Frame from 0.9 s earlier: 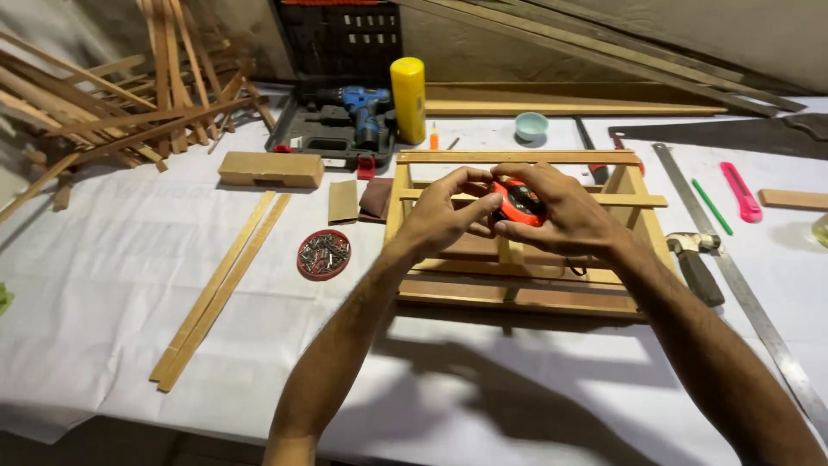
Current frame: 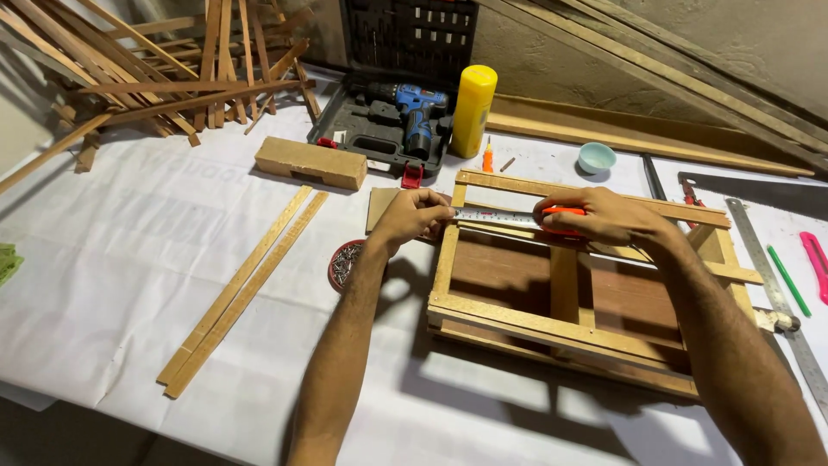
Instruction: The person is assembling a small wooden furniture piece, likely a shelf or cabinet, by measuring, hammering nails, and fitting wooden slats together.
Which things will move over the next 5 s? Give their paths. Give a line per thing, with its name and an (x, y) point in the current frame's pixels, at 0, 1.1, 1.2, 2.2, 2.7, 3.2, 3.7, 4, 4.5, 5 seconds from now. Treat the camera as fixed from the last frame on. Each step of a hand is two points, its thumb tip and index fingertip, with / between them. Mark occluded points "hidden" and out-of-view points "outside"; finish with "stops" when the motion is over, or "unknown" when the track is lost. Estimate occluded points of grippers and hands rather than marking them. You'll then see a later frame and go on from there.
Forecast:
orange and black tape measure: (560, 220) (567, 222) (565, 221) (588, 234) (642, 243) (648, 235) (715, 246) (753, 248) (825, 273) (823, 277)
left hand: (452, 213)/(450, 212) (456, 209)/(452, 199) (463, 209)/(459, 199) (543, 221)/(536, 218) (546, 226)/(537, 226) (609, 225)/(605, 221) (616, 231)/(604, 233) (660, 241)/(653, 235) (720, 251)/(698, 254) (714, 249)/(715, 253)
right hand: (549, 223)/(542, 215) (552, 241)/(549, 210) (551, 241)/(548, 209) (574, 256)/(566, 218) (628, 263)/(616, 225) (638, 254)/(625, 220) (701, 264)/(684, 237) (736, 267)/(716, 235) (798, 291)/(780, 257) (802, 292)/(784, 260)

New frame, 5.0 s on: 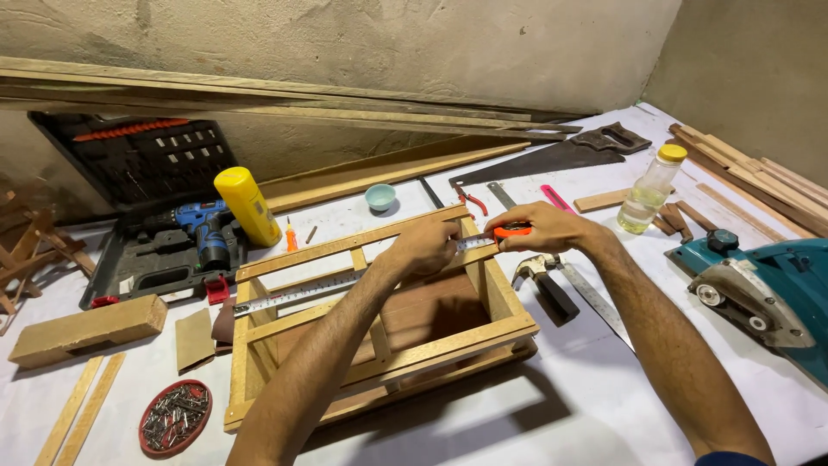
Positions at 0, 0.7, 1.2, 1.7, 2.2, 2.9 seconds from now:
orange and black tape measure: (512, 232) (509, 235) (456, 249) (285, 320) (90, 448) (95, 438)
left hand: (448, 245)/(454, 246) (450, 247)/(452, 247) (426, 257)/(425, 253) (258, 333)/(260, 328) (68, 460)/(76, 436) outside/(68, 453)
right hand: (503, 250)/(488, 231) (502, 251)/(484, 232) (448, 266)/(431, 242) (275, 362)/(264, 318) outside/(81, 441) (126, 444)/(72, 434)

